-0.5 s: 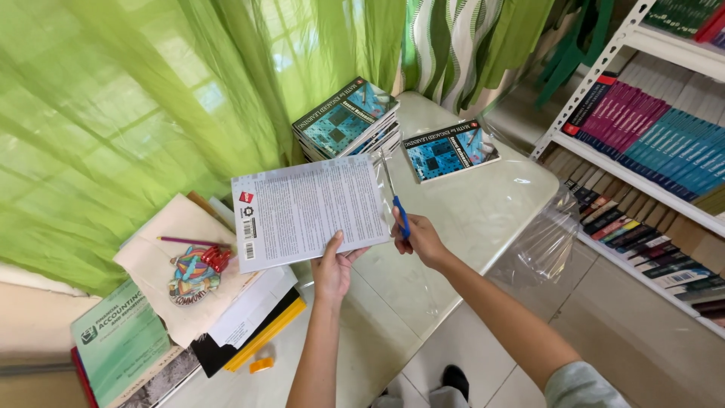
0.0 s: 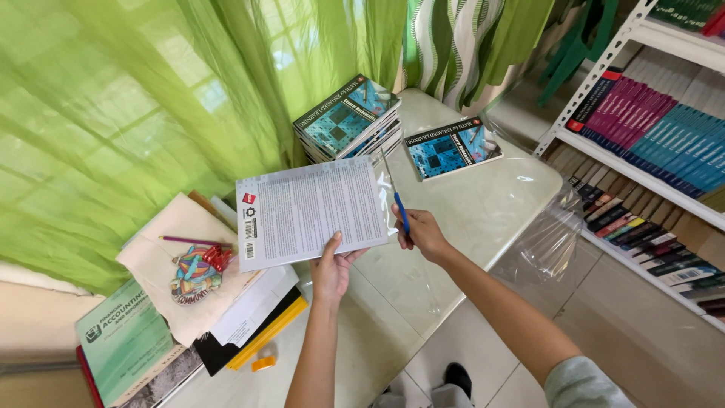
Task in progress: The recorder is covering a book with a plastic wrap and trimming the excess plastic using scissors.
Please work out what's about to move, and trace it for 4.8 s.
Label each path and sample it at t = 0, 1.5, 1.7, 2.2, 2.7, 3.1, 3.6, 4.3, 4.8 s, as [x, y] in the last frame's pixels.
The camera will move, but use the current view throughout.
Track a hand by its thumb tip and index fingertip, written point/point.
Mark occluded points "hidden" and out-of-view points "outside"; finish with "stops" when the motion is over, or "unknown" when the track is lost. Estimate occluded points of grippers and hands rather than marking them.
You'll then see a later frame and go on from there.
plastic-wrapped math textbook: [313, 212] [286, 199] [287, 198] [292, 197] [299, 199] [298, 200] [295, 200] [310, 197] [310, 198]
blue-handled scissors: [398, 198] [422, 279] [421, 277] [415, 280] [415, 282] [414, 282] [425, 284] stops
left hand: [338, 234]/[336, 220] [303, 228]/[304, 213] [305, 229]/[307, 216] [307, 228]/[308, 213] [312, 230]/[313, 215] [311, 232]/[310, 215] [305, 229]/[308, 215] [318, 228]/[323, 216] [318, 230]/[323, 217]
right hand: [396, 205]/[399, 229] [436, 293]/[449, 299] [434, 291]/[449, 298] [430, 293]/[445, 301] [428, 294]/[449, 299] [427, 295]/[450, 300] [440, 297]/[461, 302] stops

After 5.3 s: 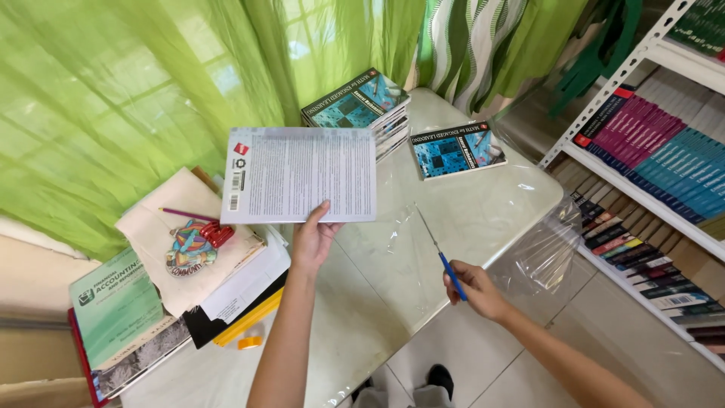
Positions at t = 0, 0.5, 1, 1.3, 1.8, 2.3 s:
plastic-wrapped math textbook: [300, 175] [311, 170] [388, 199] [403, 239] [425, 257] [419, 236]
blue-handled scissors: [442, 256] [447, 243] [463, 202] [469, 204] hidden hidden
left hand: [325, 205]/[321, 187] [335, 204]/[333, 184] [369, 243]/[370, 232] [380, 269]/[388, 253] [394, 255]/[416, 248] [377, 235]/[378, 232]
right hand: [444, 276]/[449, 288] [444, 271]/[460, 271] [445, 225]/[450, 217] [450, 207]/[448, 210] [437, 204]/[426, 207] [424, 204]/[405, 205]

